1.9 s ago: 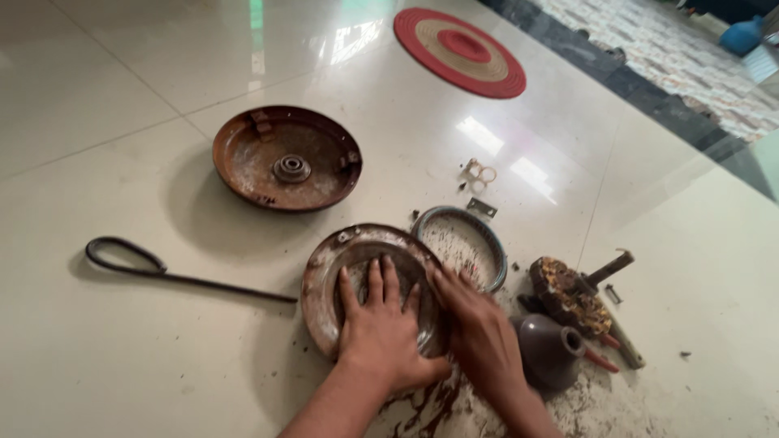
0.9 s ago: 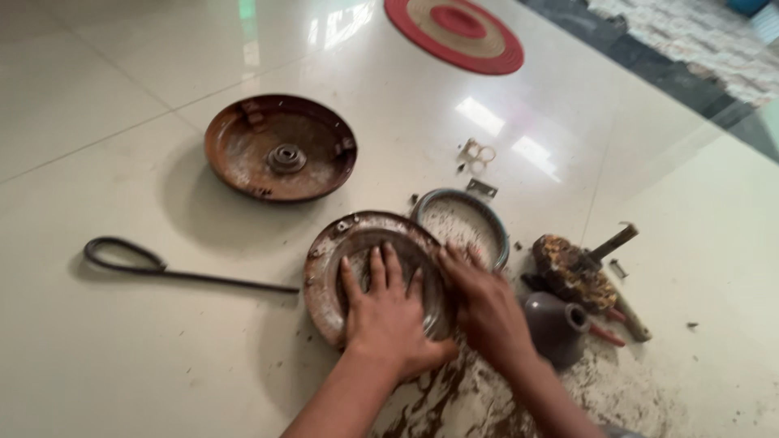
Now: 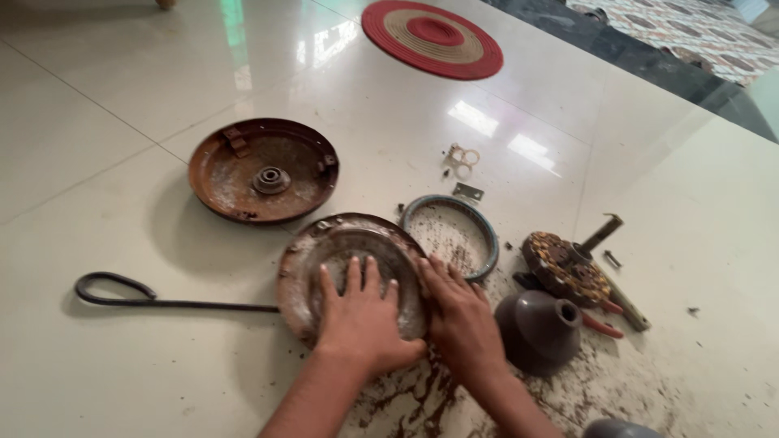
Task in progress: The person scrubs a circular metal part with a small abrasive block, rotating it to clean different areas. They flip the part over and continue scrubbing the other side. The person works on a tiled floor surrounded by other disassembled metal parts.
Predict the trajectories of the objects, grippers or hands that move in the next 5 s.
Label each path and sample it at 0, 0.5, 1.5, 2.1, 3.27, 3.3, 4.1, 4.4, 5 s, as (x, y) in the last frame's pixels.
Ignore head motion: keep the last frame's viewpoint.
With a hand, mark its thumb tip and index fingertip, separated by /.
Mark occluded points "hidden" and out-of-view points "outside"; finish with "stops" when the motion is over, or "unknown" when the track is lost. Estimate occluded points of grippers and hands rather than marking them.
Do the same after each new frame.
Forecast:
dark round metal fan cover: (355, 286) (340, 288) (340, 285) (337, 281) (340, 284) (343, 284) (343, 277) (337, 263) (399, 311)
brown abrasive sandpaper piece: hidden (407, 274) (409, 273) hidden hidden hidden (453, 331) (456, 347) (464, 386)
left hand: (419, 349)/(391, 278) (407, 344)/(383, 265) (406, 339)/(387, 262) (408, 335)/(384, 258) (415, 338)/(391, 263) (414, 338)/(392, 264) (409, 337)/(388, 261) (384, 319)/(388, 294) (229, 97)/(267, 151)
right hand: (427, 289)/(421, 259) (419, 300)/(405, 269) (428, 302)/(415, 265) (418, 305)/(409, 265) (425, 307)/(413, 269) (427, 307)/(412, 269) (456, 314)/(442, 307) (411, 344)/(432, 273) (474, 268)/(463, 276)

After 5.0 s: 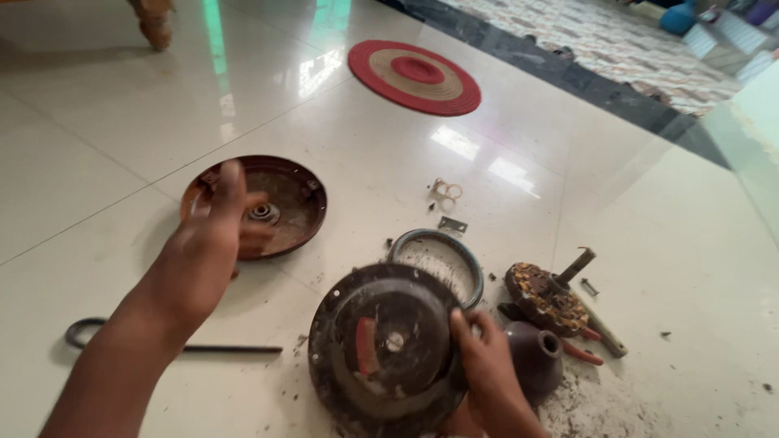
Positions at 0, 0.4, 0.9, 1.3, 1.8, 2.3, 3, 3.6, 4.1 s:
dark round metal fan cover: (389, 347) (393, 354) (357, 376) (329, 373) (332, 352) (343, 344) (343, 326) stops
brown abrasive sandpaper piece: (460, 423) (460, 423) (460, 423) (459, 425) (457, 394) (456, 357) stops
yellow-handled screwdriver: hidden hidden hidden hidden hidden hidden (403, 392) (416, 371) (417, 380)
left hand: (233, 159)/(263, 198) (324, 274)/(305, 292) (364, 320)/(324, 297) (367, 333)/(343, 293) (366, 316)/(347, 281) (394, 335)/(364, 277) (376, 321)/(352, 274) (386, 320)/(359, 275) (382, 317)/(354, 273)
right hand: (461, 302)/(450, 310) (461, 328)/(450, 339) (390, 325)/(381, 331) (389, 379)/(397, 346) (392, 394)/(399, 357) (435, 398)/(438, 366) (408, 395)/(408, 360) (413, 388)/(413, 356) (420, 381)/(426, 350)

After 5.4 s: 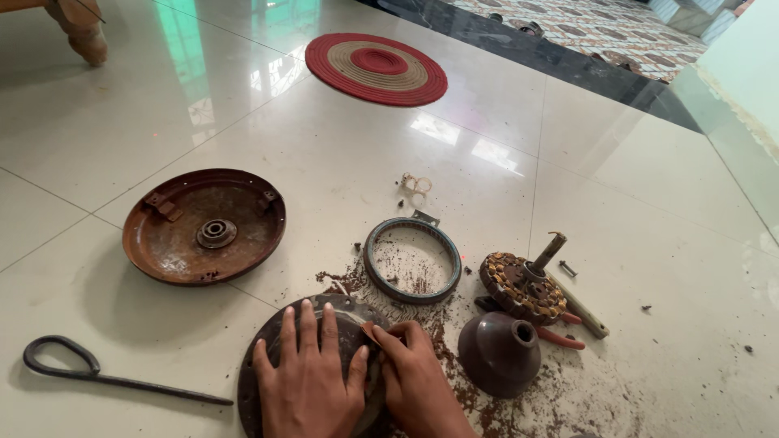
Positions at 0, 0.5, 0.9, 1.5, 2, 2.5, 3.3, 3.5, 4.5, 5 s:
dark round metal fan cover: (320, 371) (321, 372) (323, 371) (320, 374) (312, 366) (305, 366) stops
brown abrasive sandpaper piece: (371, 332) (383, 355) (382, 354) (368, 324) (367, 394) (347, 344) (350, 349) (345, 332) (343, 331) (356, 353)
left hand: (361, 350)/(323, 301) (362, 350)/(327, 305) (360, 356)/(326, 311) (360, 352)/(325, 307) (355, 329)/(320, 296) (329, 331)/(305, 298) (332, 336)/(313, 301) stops
right hand: (388, 358)/(379, 328) (386, 367)/(375, 342) (393, 362)/(372, 335) (396, 351)/(376, 324) (383, 392)/(378, 374) (370, 350)/(360, 328) (379, 352)/(366, 327) (378, 349)/(369, 335) (372, 349)/(360, 329) (384, 362)/(358, 325)

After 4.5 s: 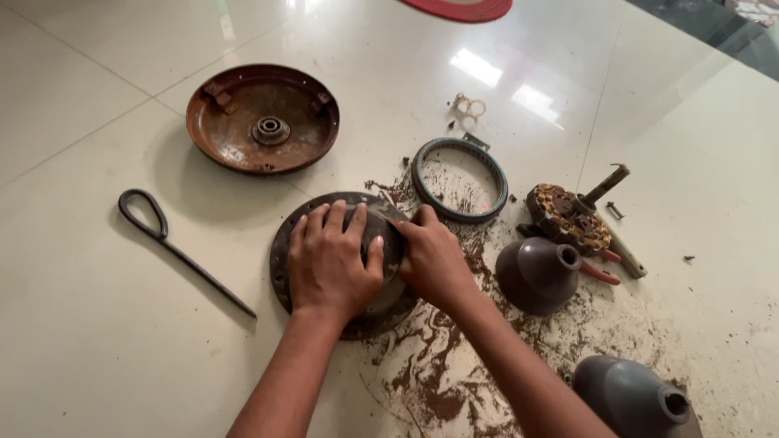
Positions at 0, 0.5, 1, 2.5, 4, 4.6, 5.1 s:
dark round metal fan cover: (347, 264) (349, 267) (350, 269) (359, 262) (364, 260) (363, 251) (366, 253)
brown abrasive sandpaper piece: (397, 226) (408, 250) (411, 261) (465, 293) hidden hidden hidden
left hand: (374, 240)/(356, 205) (375, 241)/(357, 203) (374, 239)/(357, 207) (398, 253)/(365, 197) (383, 239)/(377, 205) (396, 230)/(372, 198) (387, 232)/(375, 200)
right hand: (409, 259)/(398, 240) (419, 271)/(397, 236) (422, 284)/(404, 250) (451, 296)/(446, 286) (417, 249)/(428, 227) (403, 261)/(421, 230) (404, 264)/(432, 233)

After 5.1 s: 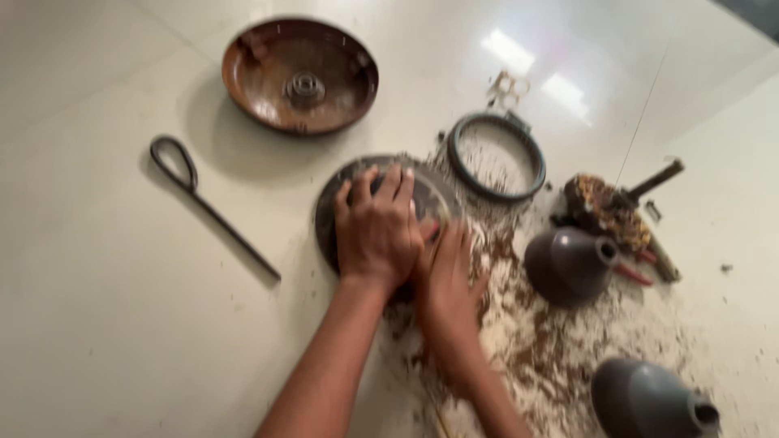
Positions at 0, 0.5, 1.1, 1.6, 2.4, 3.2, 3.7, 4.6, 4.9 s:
dark round metal fan cover: (389, 226) (384, 225) (384, 227) (383, 225) (381, 225) (380, 222) (379, 247) (374, 240) (381, 244)
brown abrasive sandpaper piece: hidden hidden (424, 260) hidden hidden (413, 272) hidden hidden (433, 278)
left hand: (414, 206)/(404, 172) (421, 210)/(398, 173) (410, 210)/(393, 175) (408, 206)/(395, 175) (420, 206)/(388, 170) (397, 201)/(381, 165) (405, 216)/(379, 178) (396, 207)/(374, 181) (404, 205)/(371, 172)
right hand: (428, 242)/(457, 213) (423, 245)/(438, 202) (406, 257)/(439, 225) (417, 256)/(441, 219) (419, 270)/(439, 235) (402, 284)/(434, 248) (426, 277)/(446, 246) (417, 242)/(436, 209) (413, 300)/(440, 250)

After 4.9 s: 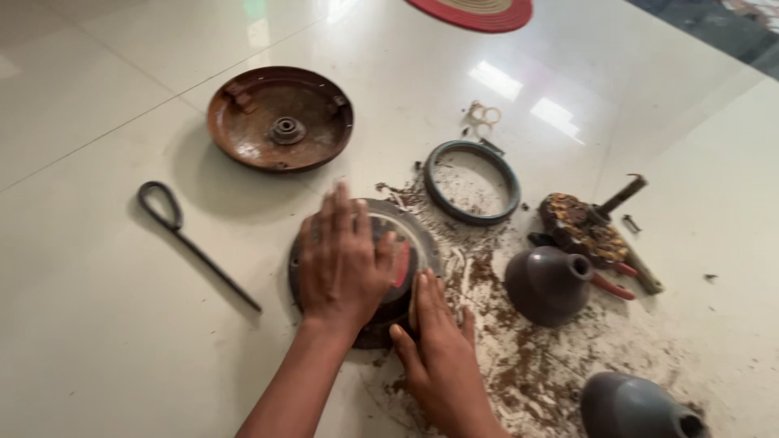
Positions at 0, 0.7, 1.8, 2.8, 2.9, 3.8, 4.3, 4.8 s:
dark round metal fan cover: (365, 273) (375, 290) (377, 290) (387, 286) (387, 286) (451, 203) (453, 206) (458, 197)
brown abrasive sandpaper piece: (415, 304) (459, 271) (451, 322) (487, 389) (485, 392) (483, 400) stops
left hand: (385, 234)/(352, 204) (404, 257)/(391, 230) (406, 264)/(373, 226) (399, 238)/(372, 211) (375, 225)/(338, 210) (459, 158)/(440, 170) (450, 168)/(435, 175) (448, 179)/(437, 187)
right hand: (400, 327)/(424, 276) (462, 294)/(465, 263) (452, 306)/(461, 302) (465, 374)/(493, 366) (485, 343)/(502, 340) (536, 285)/(501, 282) (552, 297)/(508, 296) (546, 307)/(503, 308)

